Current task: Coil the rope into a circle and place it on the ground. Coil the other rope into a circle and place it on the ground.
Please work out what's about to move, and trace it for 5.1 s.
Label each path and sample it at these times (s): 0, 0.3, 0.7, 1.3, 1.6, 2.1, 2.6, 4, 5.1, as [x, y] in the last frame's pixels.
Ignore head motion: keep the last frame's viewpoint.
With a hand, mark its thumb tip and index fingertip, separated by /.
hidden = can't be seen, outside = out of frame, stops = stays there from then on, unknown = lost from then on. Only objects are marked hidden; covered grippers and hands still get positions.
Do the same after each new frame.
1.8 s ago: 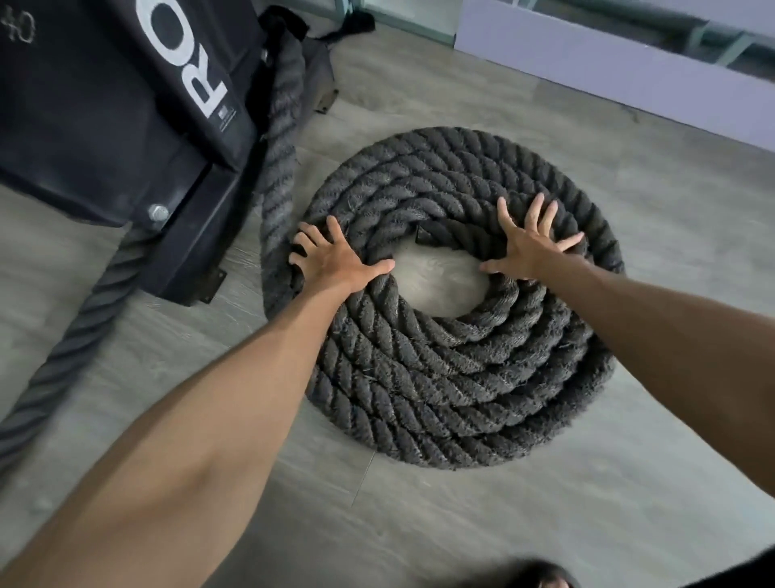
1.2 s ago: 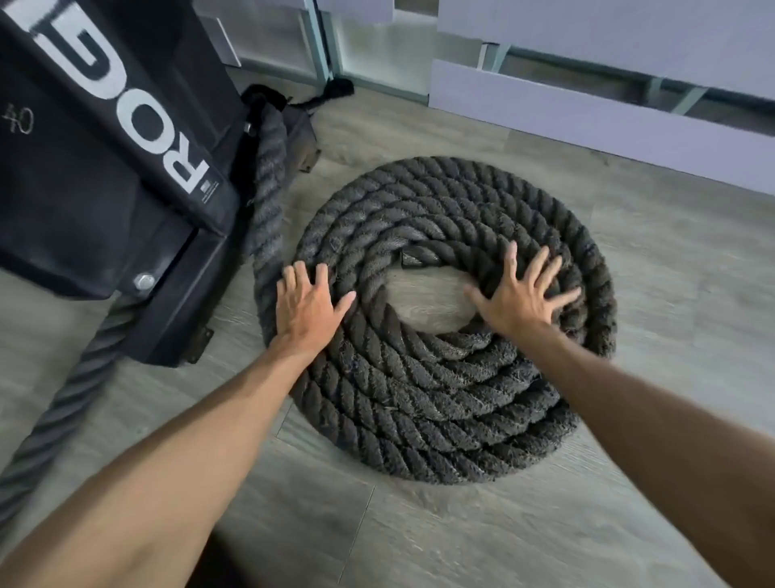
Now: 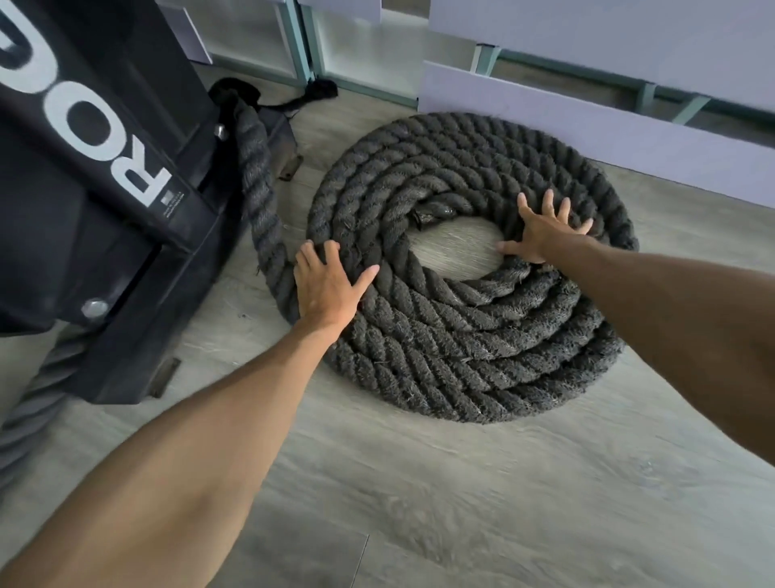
thick dark gray battle rope: [463, 289] [466, 271] [466, 271] [466, 271] hidden hidden hidden hidden hidden
thick dark gray battle rope: [36, 406] [36, 406] [36, 406] [36, 406] [36, 406] outside outside hidden hidden
left hand: [371, 269]/[331, 252] [329, 278]/[313, 260] unknown
right hand: [500, 251]/[522, 201] [438, 293]/[442, 285] unknown

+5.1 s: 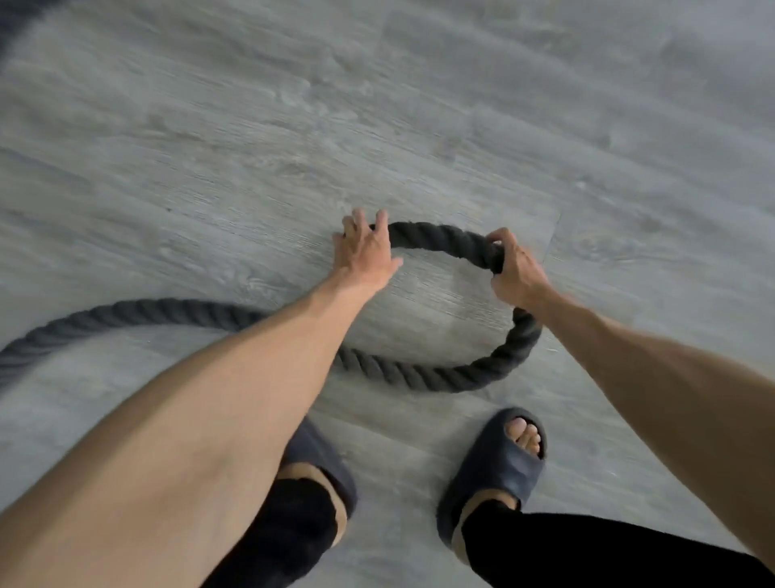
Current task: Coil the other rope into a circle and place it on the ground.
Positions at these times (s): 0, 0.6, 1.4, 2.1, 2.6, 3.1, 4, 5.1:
thick dark gray battle rope: [436, 378] [409, 320] [456, 279] [418, 211] [413, 208] [397, 226] [401, 231] [374, 241]
left hand: [399, 260]/[381, 223] [389, 178]/[356, 181] [385, 180]/[358, 170] [406, 228]/[382, 210] [426, 205]/[400, 204] [390, 197]/[407, 148] [402, 217]/[408, 189] [361, 209]/[332, 164]
right hand: [506, 279]/[488, 244] [464, 185]/[458, 154] [401, 217]/[426, 141] [420, 204]/[469, 176] [416, 191]/[458, 176] [409, 195]/[434, 164] [397, 210]/[450, 180] [384, 223]/[436, 190]

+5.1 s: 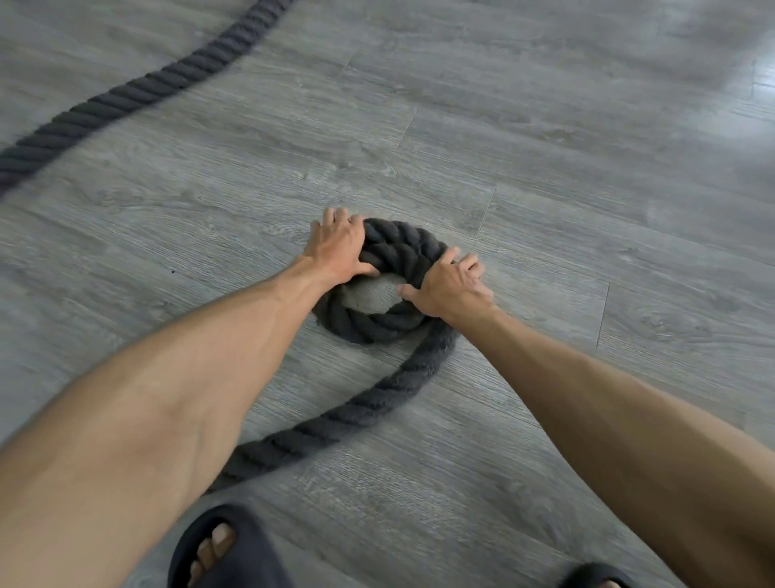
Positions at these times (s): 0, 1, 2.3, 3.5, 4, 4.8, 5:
thick dark gray battle rope: [390, 321] [396, 317] [427, 317] [394, 317] [423, 356] [430, 355] [438, 369]
left hand: [376, 272]/[349, 226] [376, 259]/[329, 233] [384, 279]/[337, 255] [342, 277]/[290, 246] [416, 291]/[388, 212] [416, 290]/[404, 207] [423, 305]/[413, 225]
right hand: [402, 284]/[460, 254] [421, 283]/[475, 246] [435, 281]/[498, 230] [408, 291]/[477, 236] [428, 292]/[451, 218] [444, 297]/[466, 224] [436, 307]/[442, 227]

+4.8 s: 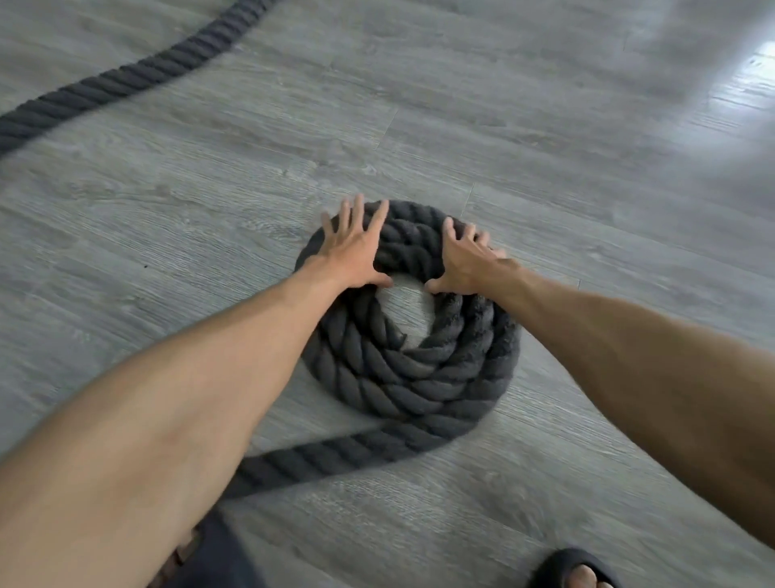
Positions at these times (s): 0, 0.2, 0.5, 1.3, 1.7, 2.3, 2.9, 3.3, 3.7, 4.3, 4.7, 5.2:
thick dark gray battle rope: [409, 349] [417, 363] [402, 325] [419, 359] [408, 343] [410, 336] [411, 347] [406, 340] [405, 332] [378, 306] [376, 302] [379, 259]
left hand: [395, 284]/[384, 202] [402, 299]/[393, 221] [374, 275]/[324, 202] [401, 291]/[375, 209] [382, 275]/[314, 207] [396, 268]/[385, 185] [385, 283]/[350, 203] [369, 294]/[284, 273] [392, 248]/[358, 190] [332, 246]/[280, 222] [361, 185]/[331, 158] [356, 169]/[314, 140]
right hand: [423, 292]/[444, 220] [415, 301]/[421, 223] [425, 285]/[484, 230] [427, 288]/[427, 210] [416, 278]/[481, 224] [414, 283]/[452, 214] [420, 304]/[475, 242] [415, 282]/[421, 204] [411, 270]/[434, 206] [397, 230]/[416, 193] [411, 266]/[454, 238] [424, 212]/[446, 176]

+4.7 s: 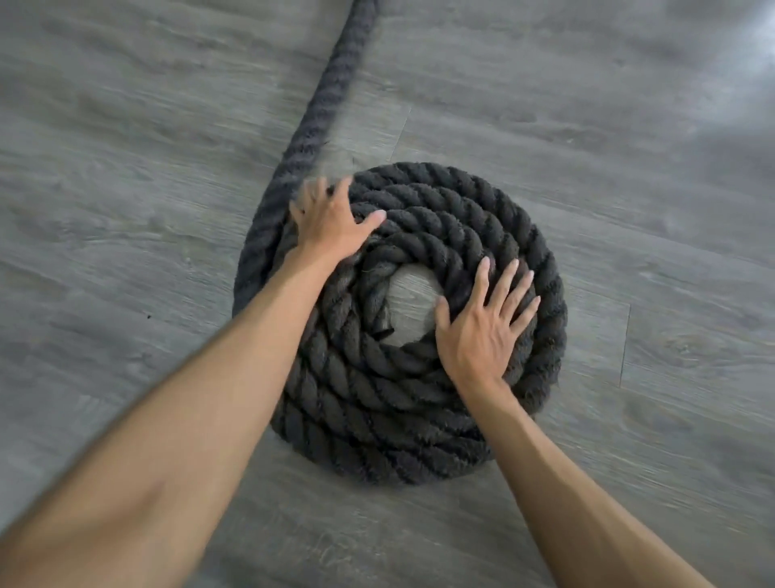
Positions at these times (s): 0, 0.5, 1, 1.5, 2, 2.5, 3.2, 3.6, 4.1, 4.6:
thick dark gray battle rope: [406, 346] [405, 294] [448, 196] [473, 138] [463, 121] [438, 83] [478, 17] outside outside outside
left hand: [380, 214]/[342, 181] [373, 192]/[321, 159] [389, 149]/[325, 147] [418, 114]/[389, 118] [468, 36]/outside [424, 11]/outside outside outside outside outside
right hand: [442, 305]/[489, 269] [452, 237]/[475, 193] [476, 165]/[526, 127] [505, 111]/[518, 68] [493, 77]/[498, 31] [483, 43]/[532, 36] outside outside outside outside

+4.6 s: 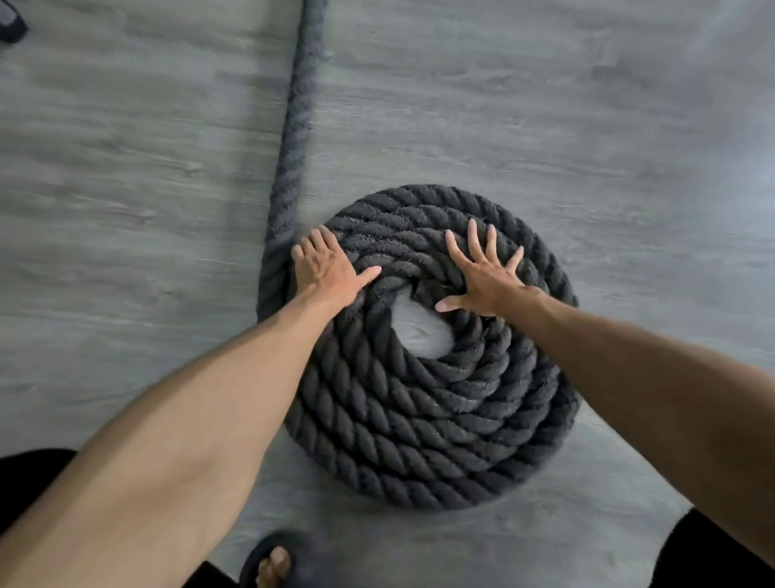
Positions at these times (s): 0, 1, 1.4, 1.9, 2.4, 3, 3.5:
thick dark gray battle rope: [424, 364] [454, 252] [456, 227] [460, 160] [452, 121] [459, 93] [498, 37]
left hand: [381, 265]/[318, 227] [389, 193]/[328, 156] [411, 178]/[362, 125] [414, 123]/[352, 102] [418, 88]/[362, 82] [434, 12]/outside outside
right hand: [433, 310]/[449, 236] [451, 218]/[486, 147] [463, 183]/[491, 137] [454, 111]/[460, 63] [447, 75]/[442, 24] [475, 66]/[522, 35] outside

